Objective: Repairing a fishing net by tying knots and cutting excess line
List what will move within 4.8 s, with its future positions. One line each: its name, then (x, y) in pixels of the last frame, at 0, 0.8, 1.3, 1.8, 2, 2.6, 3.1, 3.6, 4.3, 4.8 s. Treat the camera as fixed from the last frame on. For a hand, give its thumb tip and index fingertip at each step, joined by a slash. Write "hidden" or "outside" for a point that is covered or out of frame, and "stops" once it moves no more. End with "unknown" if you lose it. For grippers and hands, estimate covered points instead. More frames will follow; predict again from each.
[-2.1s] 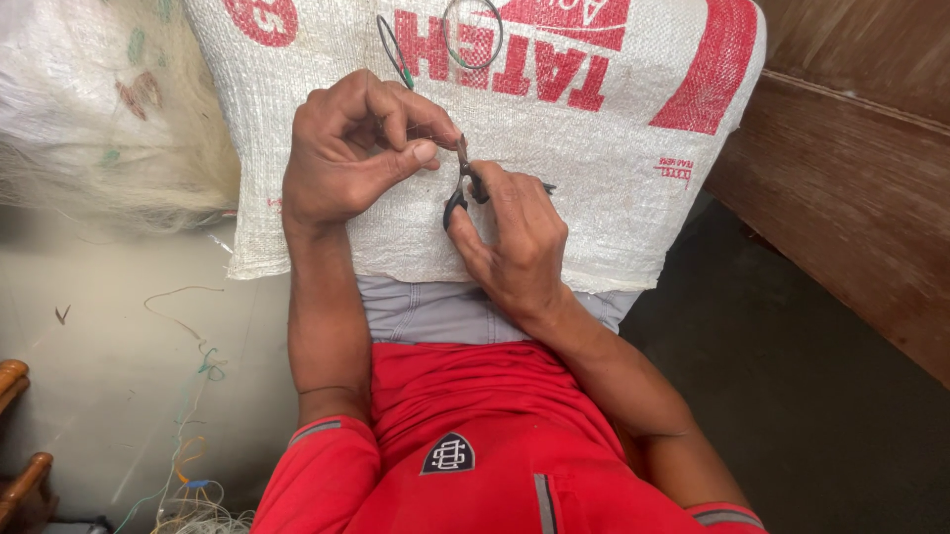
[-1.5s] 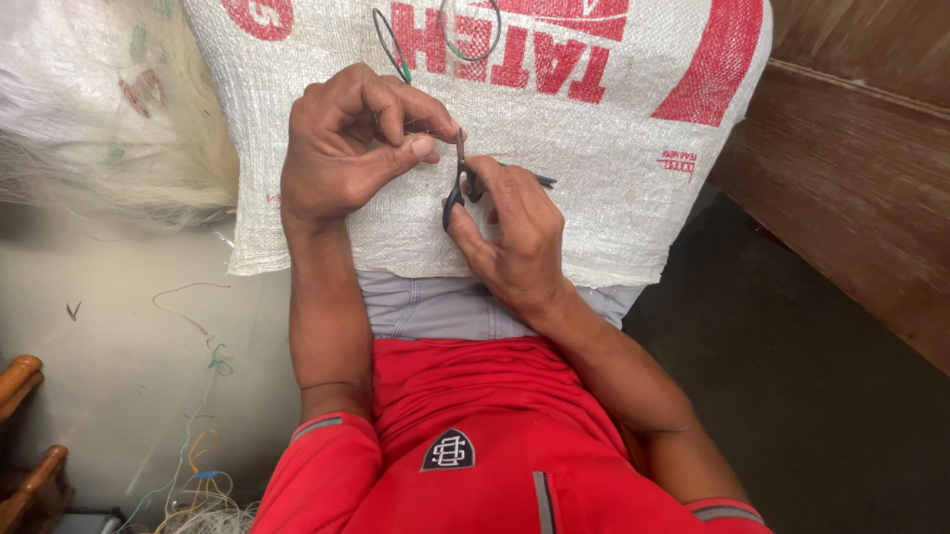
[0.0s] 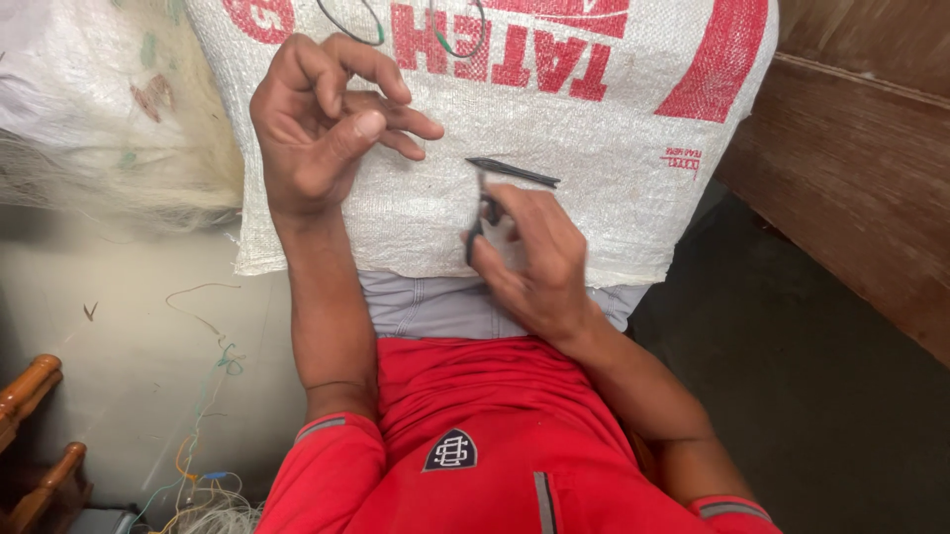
black-handled scissors: (484, 211) (607, 158) (629, 152) stops
wire ring with green binding: (350, 18) (329, 9) (338, 50) (355, 0) outside (374, 19) hidden hidden hidden hidden
wire ring with green binding: (457, 21) (457, 21) (469, 34) (562, 110) (569, 96) (567, 69) (548, 53) (536, 49) (525, 47) (519, 55)
left hand: (376, 119)/(326, 103) (283, 53)/(311, 53) (311, 84)/(320, 128) (352, 52)/(337, 97) (345, 48)/(333, 87) (410, 96)/(432, 71) (392, 67)/(392, 41) (381, 39)/(382, 22) (374, 41)/(376, 43) (370, 46)/(371, 49)
right hand: (470, 235)/(490, 180) (589, 191)/(602, 170) (503, 58)/(487, 28) (565, 150)/(569, 131) (564, 139)/(569, 121) (560, 105)/(567, 85) (551, 93)/(563, 79) (537, 90)/(547, 72) (534, 83)/(547, 66) (533, 73)/(540, 59)

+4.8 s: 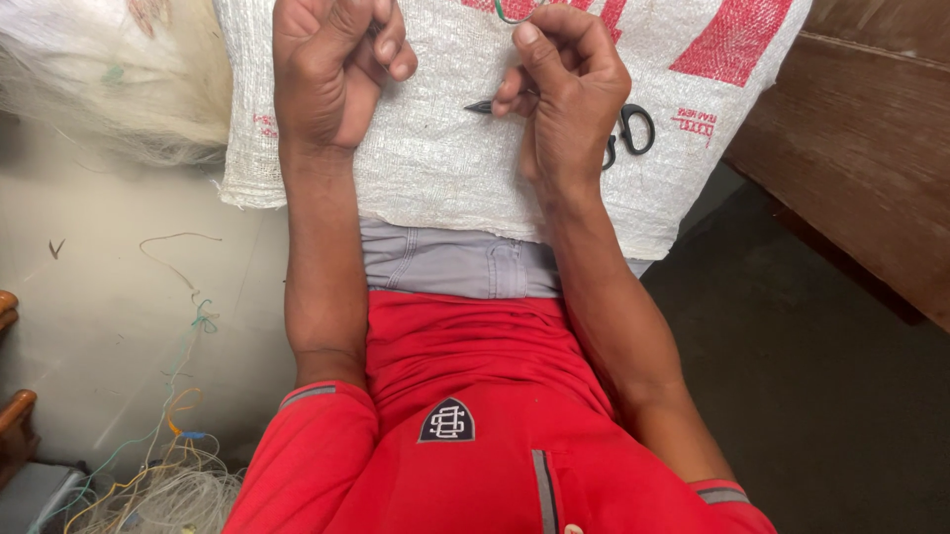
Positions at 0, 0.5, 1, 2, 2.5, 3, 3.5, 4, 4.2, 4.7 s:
black netting needle: (485, 107) (485, 107) (485, 107) (509, 99) outside (397, 7) (456, 69) outside (315, 73) (467, 64)
left hand: (366, 0)/(367, 3) (364, 8)/(370, 13) (340, 2)/(356, 6) (367, 9)/outside (388, 31)/(389, 15) (396, 63)/(399, 21) (392, 36)/(413, 19) (376, 39)/(407, 23) (356, 73)/(389, 47) (410, 68)/(420, 45)
right hand: (527, 32)/(533, 19) (527, 23)/(531, 18) (572, 45)/(579, 34) (519, 96)/(515, 94) outside (390, 60)/(368, 8) (442, 86)/(433, 75) outside (333, 97)/(301, 56) (449, 79)/(444, 58)

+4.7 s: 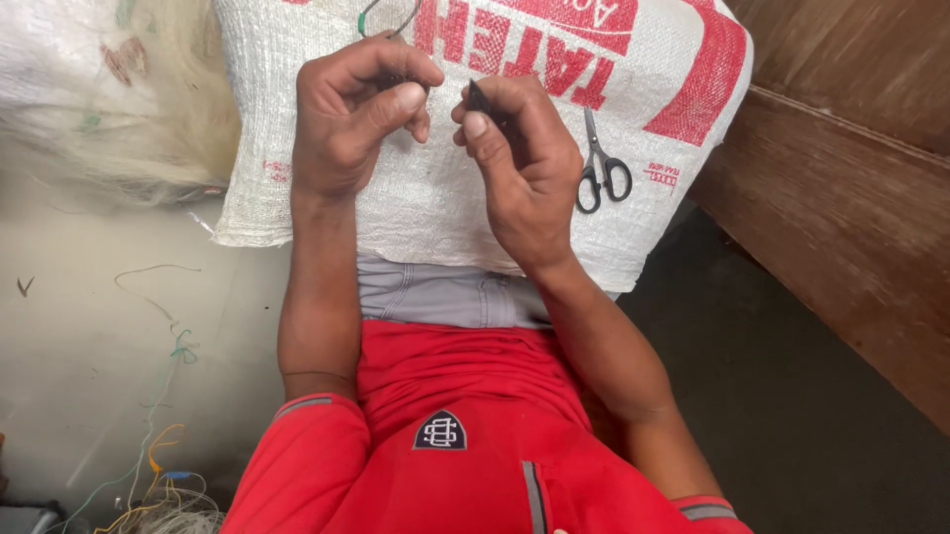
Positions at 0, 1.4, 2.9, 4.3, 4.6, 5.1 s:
black netting needle: (487, 110) (556, 97) hidden (446, 106) (476, 121) (550, 142)
wire ring with green binding: (389, 15) (377, 12) outside (353, 12) (351, 18) (356, 24)
left hand: (421, 99)/(432, 77) (412, 83)/(415, 68) (416, 68)/(415, 57) (411, 87)/(409, 68) (408, 92)/(407, 78) (410, 96)/(409, 87)
right hand: (466, 120)/(461, 99) (526, 116)/(531, 19) (453, 118)/(456, 88) (422, 97)/(416, 83) (440, 107)/(436, 105) (504, 125)/(500, 119)

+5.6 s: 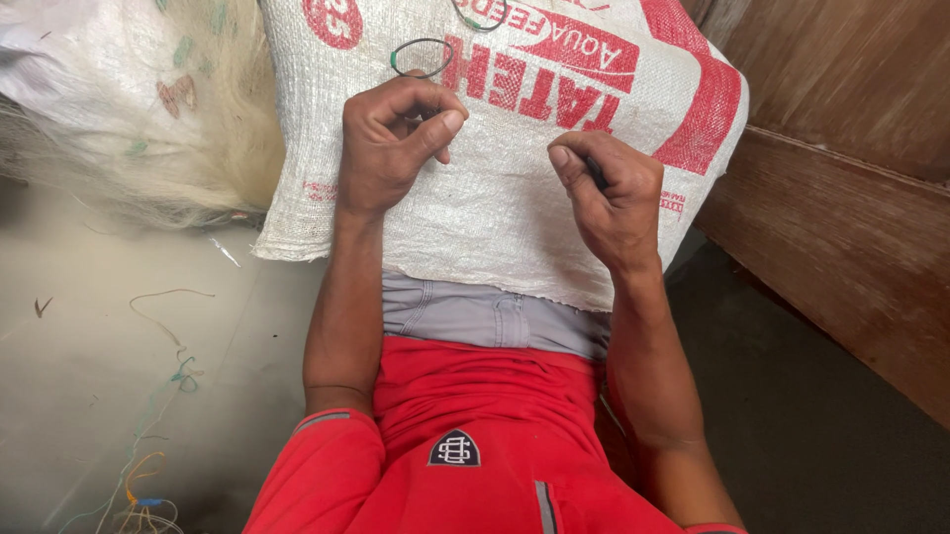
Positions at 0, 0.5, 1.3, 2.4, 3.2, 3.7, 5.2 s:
black netting needle: (597, 172) (606, 175) (482, 99) (482, 114) (484, 160) (485, 186) (535, 214)
wire ring with green binding: (422, 58) (417, 61) (410, 53) (436, 59) (431, 65) (433, 66) (452, 61)
left hand: (460, 122)/(458, 114) (453, 124)/(454, 118) (449, 118)/(450, 110) (464, 129)/(464, 125) (451, 137)/(454, 130) (454, 140)/(458, 132) (472, 133)/(468, 139)
right hand: (552, 153)/(548, 151) (565, 155)/(562, 154) (488, 109)/(466, 88) (491, 119)/(480, 81) (392, 301)/(385, 295) (472, 179)/(503, 127) (506, 201)/(505, 189)

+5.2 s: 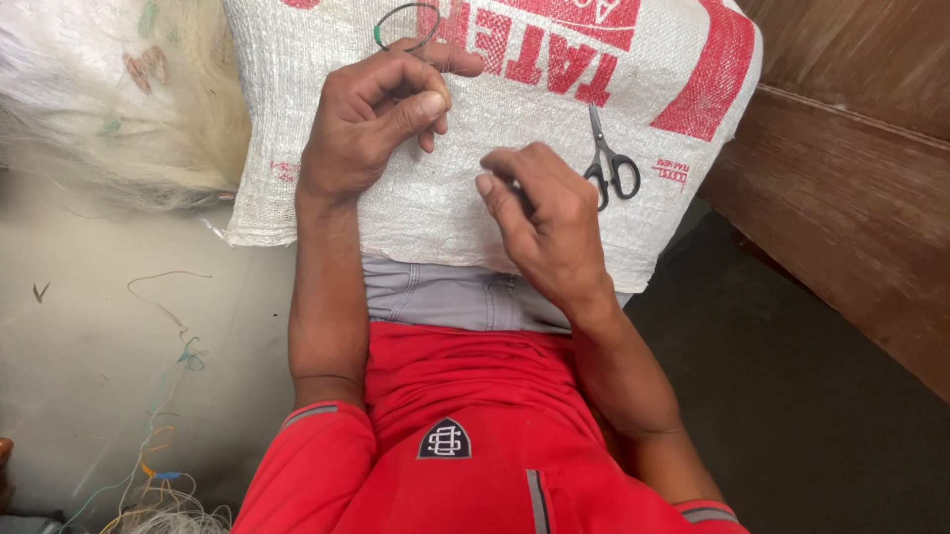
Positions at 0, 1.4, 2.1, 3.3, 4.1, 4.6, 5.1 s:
black netting needle: (520, 193) (633, 165) (636, 139) hidden (433, 109) (428, 113) (424, 117)
wire ring with green binding: (407, 27) (369, 21) (379, 4) (370, 16) (395, 32) (399, 42) (400, 45)
left hand: (440, 108)/(437, 115) (415, 83)/(417, 71) (401, 94)/(392, 79) (374, 91)/(376, 100) (362, 94)/(377, 126) (364, 99)/(374, 128) (366, 97)/(381, 132)
right hand: (485, 182)/(482, 168) (618, 133)/(609, 128) (619, 103)/(607, 102) (443, 154)/(432, 79) (441, 111)/(446, 108) (504, 219)/(504, 224) (430, 122)/(419, 111)

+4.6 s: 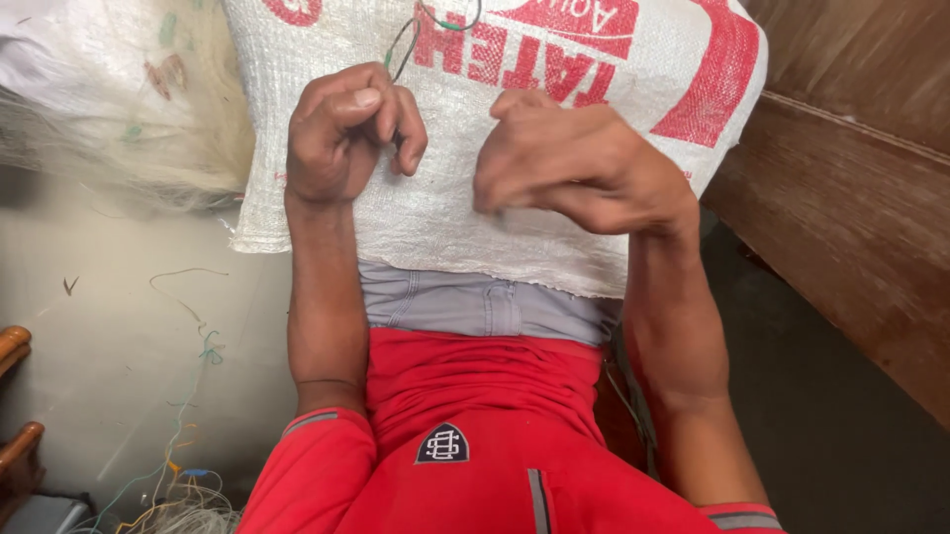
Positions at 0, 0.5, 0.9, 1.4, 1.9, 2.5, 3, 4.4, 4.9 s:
black netting needle: (429, 111) (425, 115) (443, 122) (417, 126) (478, 129) (560, 132) (705, 89) hidden (709, 51)
wire ring with green binding: (401, 49) (402, 52) (413, 50) (417, 51) (407, 56) (413, 67) (417, 58) (382, 38) (394, 25)
left hand: (370, 102)/(380, 129) (372, 101)/(387, 133) (390, 104)/(403, 128) (395, 100)/(404, 123) (385, 107)/(391, 132) (385, 114)/(393, 136) (389, 115)/(398, 129) (364, 104)/(368, 111) (365, 77)/(367, 101)
right hand: (501, 204)/(502, 210) (431, 120)/(421, 110) (437, 128)/(439, 118) (381, 158)/(376, 139) (494, 173)/(489, 164) (560, 144)/(553, 120) (714, 100)/(704, 75) (476, 103)/(457, 92) (810, 30)/(742, 11)

